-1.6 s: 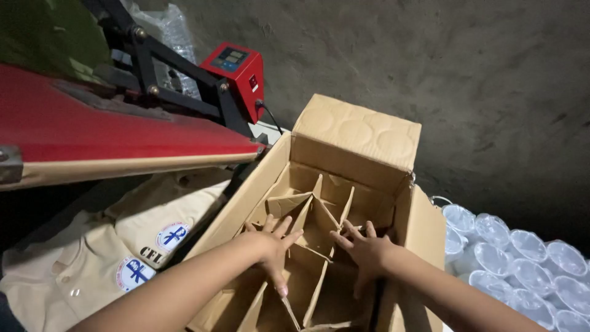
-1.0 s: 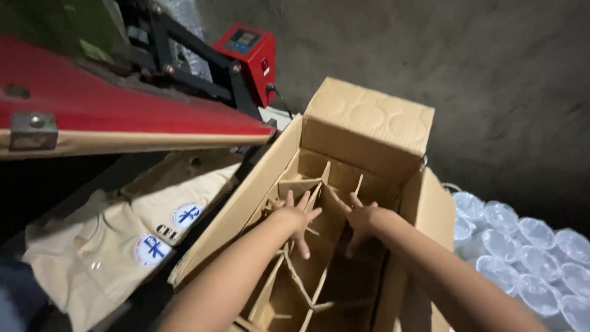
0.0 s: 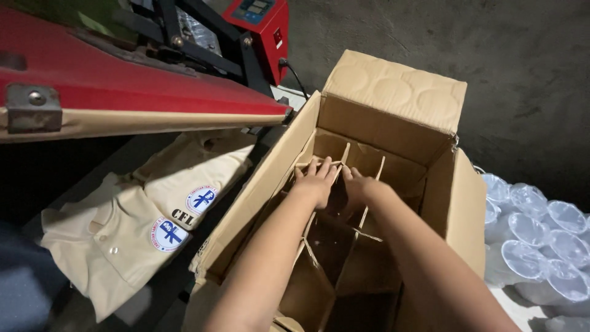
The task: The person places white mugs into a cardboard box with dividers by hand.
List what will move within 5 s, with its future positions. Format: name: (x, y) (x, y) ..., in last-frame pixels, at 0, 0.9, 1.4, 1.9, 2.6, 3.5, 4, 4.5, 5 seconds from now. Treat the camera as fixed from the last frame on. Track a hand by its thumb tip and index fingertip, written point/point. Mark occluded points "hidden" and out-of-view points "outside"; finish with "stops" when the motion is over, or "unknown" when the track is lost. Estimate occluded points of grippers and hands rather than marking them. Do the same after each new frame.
white mug in plastic wrap: hidden hidden outside outside outside outside (476, 158) (264, 140) (261, 127)
cardboard divider grid: (336, 235) (327, 237) (338, 236) (316, 227) stops
left hand: (315, 195)/(334, 165) (301, 265)/(327, 203) (383, 235)/(406, 184) (508, 252)/(534, 239) outside outside (428, 140)/(418, 120) (296, 137)/(288, 129) (287, 130)/(273, 125)
right hand: (343, 222)/(345, 167) (365, 267)/(357, 211) (391, 223)/(395, 206) (575, 283)/(576, 256) outside outside (414, 184)/(442, 108) (286, 166)/(296, 103) (292, 154)/(311, 102)

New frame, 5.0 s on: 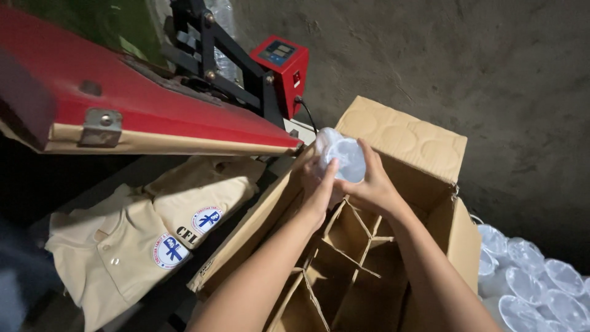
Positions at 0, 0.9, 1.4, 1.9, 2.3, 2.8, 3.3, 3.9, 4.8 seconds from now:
white mug in plastic wrap: (342, 160) (342, 174) (345, 176) (349, 174) (347, 183) (344, 187) (345, 191) (341, 198) (345, 193)
cardboard divider grid: (341, 258) (341, 258) (341, 258) (341, 258) (341, 258) (341, 258) (352, 262) (352, 263) (347, 266)
left hand: (337, 163)/(317, 155) (348, 175)/(317, 164) (339, 169)/(319, 169) (343, 178)/(324, 160) (345, 197)/(331, 181) (324, 196)/(330, 177) (320, 202)/(324, 198) (322, 203)/(324, 202) (326, 188)/(323, 202)
right hand: (340, 185)/(361, 139) (348, 205)/(352, 154) (360, 205)/(351, 156) (366, 195)/(352, 159) (362, 192)/(341, 171) (362, 198)/(337, 173) (356, 200)/(332, 180) (344, 219)/(337, 197) (373, 222)/(362, 211)

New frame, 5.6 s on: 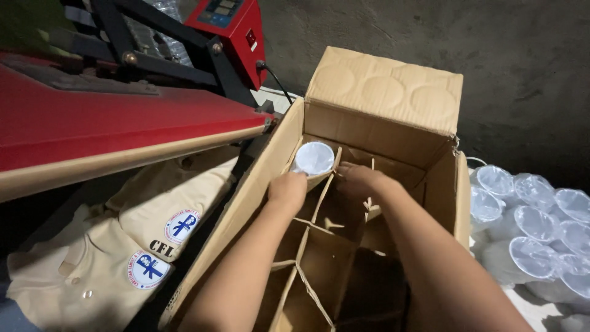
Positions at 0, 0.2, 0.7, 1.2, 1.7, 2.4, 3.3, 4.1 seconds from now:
cardboard divider grid: (332, 235) (334, 236) (337, 235) (337, 238) (336, 234) (334, 237) (333, 235) (332, 252)
left hand: (297, 182)/(297, 183) (295, 186)/(295, 189) (296, 179)/(295, 176) (302, 191)/(299, 194) (300, 183)/(302, 186) (331, 191)/(331, 179) (335, 178)/(330, 178) (342, 206)/(338, 193)
right hand: (342, 187)/(332, 167) (364, 151)/(366, 152) (379, 175)/(377, 177) (348, 156)/(350, 147) (303, 171)/(304, 138) (389, 184)/(383, 179) (389, 191)/(395, 189) (436, 237)/(433, 233)

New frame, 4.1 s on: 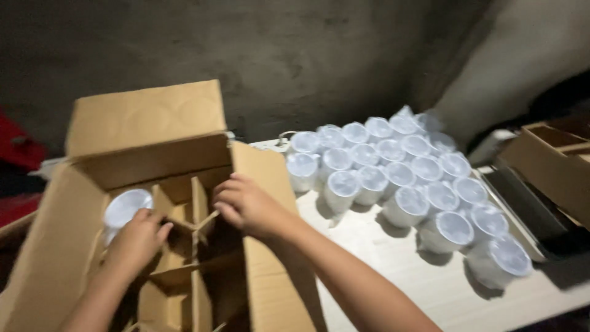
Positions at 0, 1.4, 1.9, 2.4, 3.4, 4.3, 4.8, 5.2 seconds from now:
white mug in plastic wrap: (407, 206) (403, 205) (405, 205) (401, 214) (357, 139) (132, 215) (146, 187) (160, 180)
left hand: (169, 225)/(163, 216) (395, 209)/(379, 201) (394, 213)/(384, 202) (390, 221)/(378, 208) (342, 150)/(330, 125) (121, 221)/(118, 199) (129, 195)/(130, 190) (131, 188)/(137, 182)
right hand: (217, 208)/(217, 206) (408, 222)/(416, 186) (405, 222)/(413, 187) (401, 235)/(406, 196) (352, 171)/(347, 120) (144, 241)/(91, 200) (128, 209)/(143, 156) (133, 190)/(171, 149)

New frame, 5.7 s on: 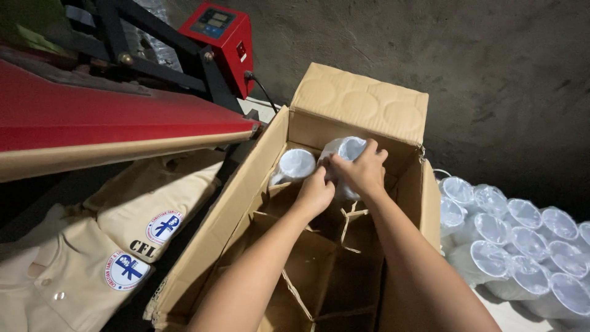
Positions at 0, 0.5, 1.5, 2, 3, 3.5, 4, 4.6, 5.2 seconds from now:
white mug in plastic wrap: (348, 161) (346, 166) (336, 173) (335, 175) (335, 178) (337, 179) (338, 179) (339, 177) (341, 185)
left hand: (332, 180)/(328, 167) (338, 190)/(330, 164) (333, 192)/(331, 169) (331, 195)/(329, 174) (333, 205)/(339, 194) (328, 212)/(327, 209) (330, 216)/(328, 214) (331, 211)/(336, 198) (414, 205)/(429, 194)
right hand: (333, 157)/(370, 141) (332, 161)/(370, 149) (349, 180)/(353, 154) (350, 182)/(351, 156) (352, 181)/(350, 166) (342, 193)/(331, 188) (337, 181)/(337, 182) (347, 190)/(351, 189) (439, 209)/(438, 198)

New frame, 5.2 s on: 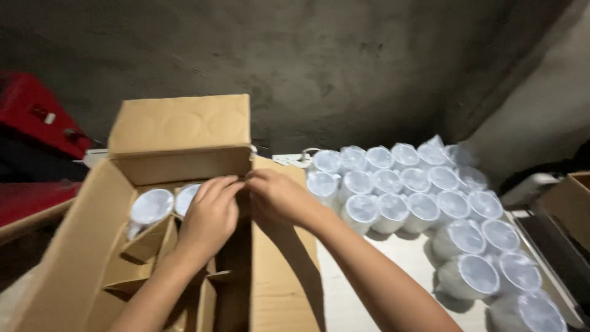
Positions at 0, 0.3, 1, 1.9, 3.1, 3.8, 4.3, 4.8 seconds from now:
white mug in plastic wrap: (390, 212) (390, 212) (388, 211) (388, 217) (412, 215) (279, 180) (198, 188) (169, 199)
left hand: (230, 201)/(238, 186) (347, 198)/(348, 188) (390, 230)/(387, 222) (387, 238)/(385, 235) (410, 220)/(409, 206) (269, 182)/(249, 163) (189, 194)/(182, 174) (158, 203)/(157, 192)
right hand: (252, 196)/(247, 187) (352, 192)/(347, 177) (391, 227)/(395, 196) (387, 229)/(392, 201) (403, 236)/(409, 190) (274, 215)/(267, 159) (197, 224)/(182, 161) (161, 231)/(155, 161)

